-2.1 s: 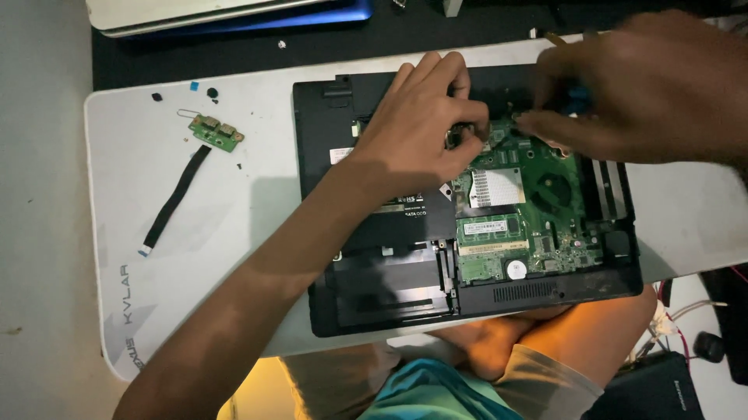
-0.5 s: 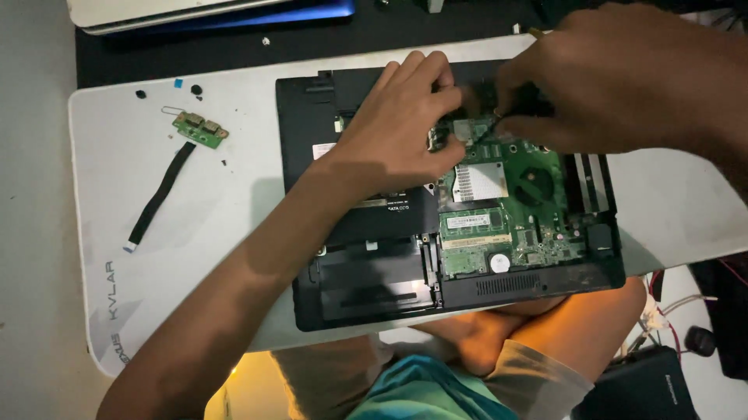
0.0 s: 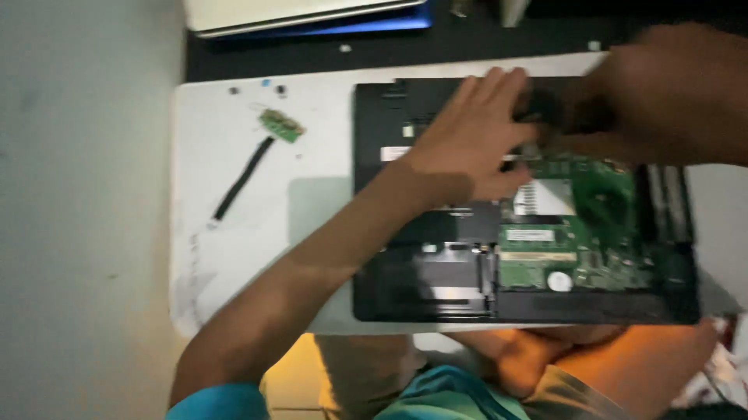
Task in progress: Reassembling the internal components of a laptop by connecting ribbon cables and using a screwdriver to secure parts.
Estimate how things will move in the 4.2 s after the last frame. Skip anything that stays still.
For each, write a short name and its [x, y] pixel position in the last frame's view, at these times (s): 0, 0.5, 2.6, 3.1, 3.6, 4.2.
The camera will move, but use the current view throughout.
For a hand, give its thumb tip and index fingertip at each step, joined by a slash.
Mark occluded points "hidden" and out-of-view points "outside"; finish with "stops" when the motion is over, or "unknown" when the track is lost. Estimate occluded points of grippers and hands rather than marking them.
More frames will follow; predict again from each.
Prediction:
blue and black screwdriver: [563, 110] [539, 97] hidden hidden hidden [658, 31]
left hand: [524, 173]/[528, 140] [486, 126]/[497, 99] [277, 167]/[286, 144] [272, 168]/[293, 157] [278, 166]/[287, 155] [581, 100]/[587, 94]
right hand: [622, 137]/[633, 124] [560, 117]/[548, 71] unknown

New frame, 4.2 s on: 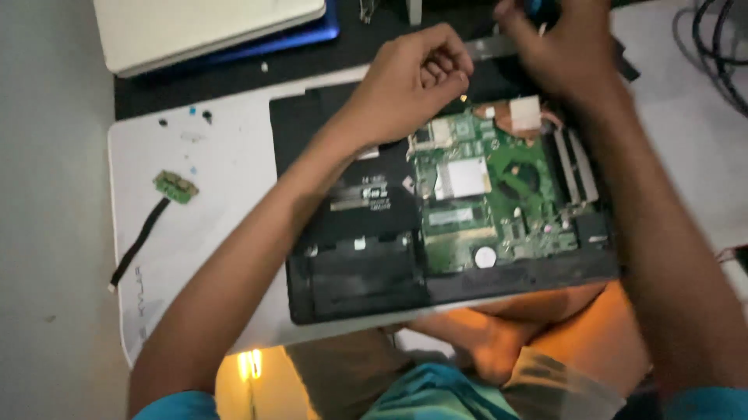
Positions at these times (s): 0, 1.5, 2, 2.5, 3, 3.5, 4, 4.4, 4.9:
blue and black screwdriver: [535, 9] [532, 109] [610, 68] [580, 83] [526, 121] [510, 128] [508, 139] [507, 134] [513, 133]
thin black antenna wire: hidden hidden [443, 110] [461, 108] [451, 102] [456, 113] [453, 133] [451, 123] [454, 121]
left hand: [461, 86]/[464, 79] [467, 90]/[468, 88] [447, 125]/[443, 105] [451, 126]/[457, 126] [439, 119]/[450, 96] [436, 112]/[440, 107] [437, 142]/[432, 144] stops
right hand: [506, 24]/[514, 17] [491, 106]/[485, 81] [586, 81]/[613, 75] [545, 85]/[548, 60] [490, 129]/[479, 99] [500, 134]/[481, 110] [500, 158]/[474, 137] [509, 153]/[474, 126] [503, 158]/[476, 131]

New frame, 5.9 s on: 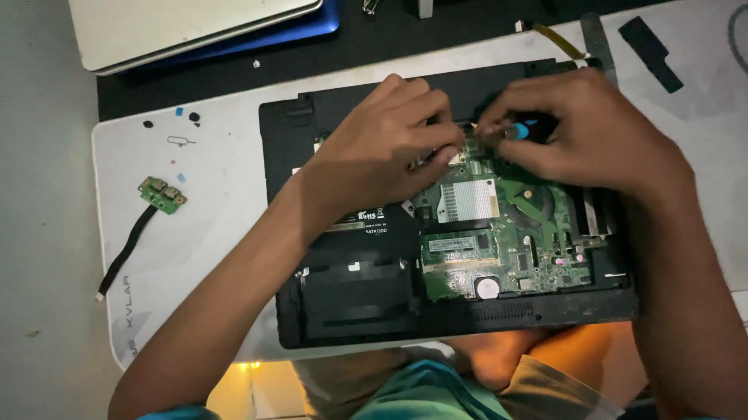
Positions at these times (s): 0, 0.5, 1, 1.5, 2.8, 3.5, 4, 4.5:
blue and black screwdriver: [519, 131] [525, 118] [527, 133] [516, 148] [515, 156] [508, 173] [516, 167] [519, 169]
left hand: [448, 150]/[449, 148] [449, 141]/[447, 144] [455, 137]/[454, 134] [453, 140]/[450, 140] [445, 140]/[448, 142] [443, 146]/[445, 148] [449, 145]/[448, 139] [449, 143]/[456, 129]
right hand: [508, 154]/[488, 130] [516, 150]/[500, 129] [515, 166]/[490, 140] [510, 169]/[489, 143] [520, 174]/[495, 149] [523, 180]/[493, 157] [513, 180]/[488, 153] [508, 177]/[494, 151]

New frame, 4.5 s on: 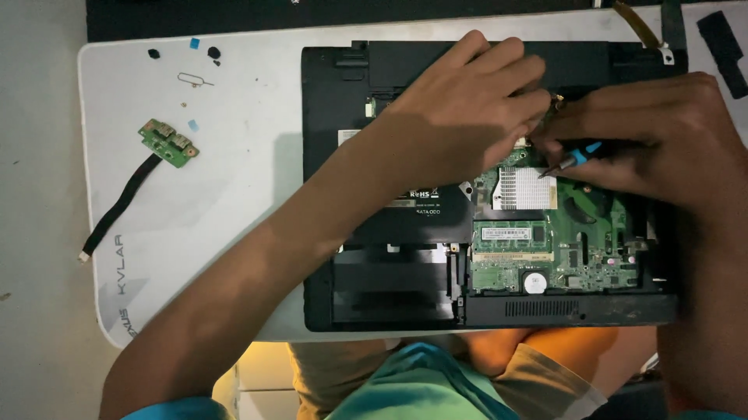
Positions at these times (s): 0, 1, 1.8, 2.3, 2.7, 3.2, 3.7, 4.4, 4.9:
blue and black screwdriver: [581, 155] [580, 154] [583, 156] [583, 153] [578, 157] [573, 170] [586, 151] [587, 132] [585, 134]
left hand: [513, 117]/[527, 103] [526, 109]/[520, 94] [522, 113]/[528, 96] [495, 130]/[525, 99] [512, 124]/[524, 95] [513, 114]/[524, 90] [530, 107]/[523, 101] [523, 102]/[544, 111] [507, 106]/[525, 124]
right hand: [564, 163]/[558, 132] [561, 163]/[554, 132] [566, 164]/[556, 131] [572, 168]/[558, 132] [565, 169]/[554, 139] [563, 169]/[553, 140] [561, 167]/[553, 132] [553, 150]/[551, 129] [566, 157]/[558, 124]

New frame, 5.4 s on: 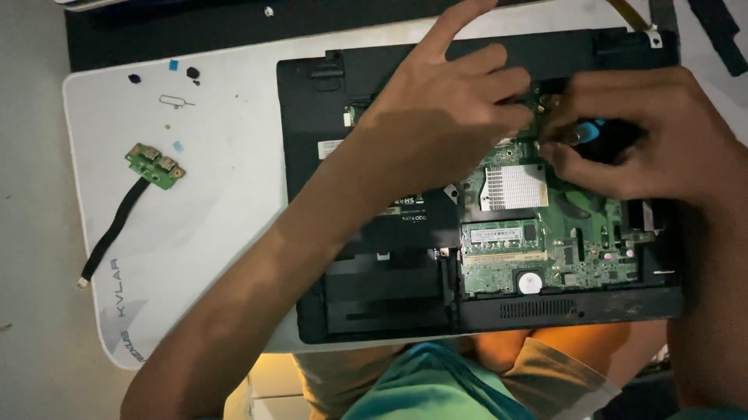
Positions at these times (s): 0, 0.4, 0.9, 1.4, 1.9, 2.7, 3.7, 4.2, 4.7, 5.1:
blue and black screwdriver: [587, 132] [587, 142] [559, 156] [552, 160] [554, 164] [553, 166] [561, 151] [577, 162] [564, 159] [563, 153]
thin black antenna wire: hidden hidden hidden hidden hidden hidden [505, 105] [487, 130] [484, 161] [506, 147]
left hand: [501, 110]/[500, 127] [501, 109]/[506, 125] [496, 109]/[510, 110] [492, 111]/[503, 108] [494, 112]/[508, 100] [493, 123]/[504, 115] [490, 152]/[493, 148] [470, 127]/[471, 120] [463, 166]/[462, 159] [486, 139]/[486, 136]
right hand: [566, 160]/[559, 138] [565, 168]/[549, 135] [557, 163]/[540, 133] [545, 156]/[535, 134] [542, 162]/[533, 139] [555, 158]/[532, 129] [567, 152]/[538, 128] [568, 168]/[529, 136] [552, 167]/[524, 133] [542, 156]/[533, 130]

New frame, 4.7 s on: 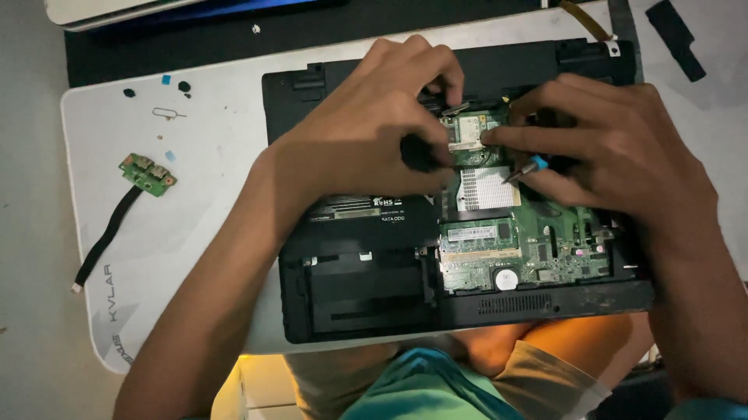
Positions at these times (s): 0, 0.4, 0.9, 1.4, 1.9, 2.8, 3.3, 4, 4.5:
blue and black screwdriver: [539, 163] [539, 158] [564, 126] [551, 125] [538, 135] [518, 166] [547, 155] [528, 150] [547, 153]
thin black antenna wire: [465, 168] [485, 155] [468, 153] stops
left hand: [440, 171]/[438, 164] [461, 145]/[460, 142] [471, 107]/[470, 95] [467, 98]/[479, 95] [470, 101]/[479, 99] [452, 93]/[475, 86] [456, 96]/[465, 105] [450, 102]/[463, 105] [462, 105]/[472, 95]
right hand: [529, 171]/[500, 141] [519, 162]/[509, 137] [522, 123]/[518, 97] [529, 133]/[514, 103] [525, 133]/[508, 108] [549, 151]/[501, 122] [555, 165]/[502, 119] [533, 157]/[499, 122] [541, 147]/[506, 119]

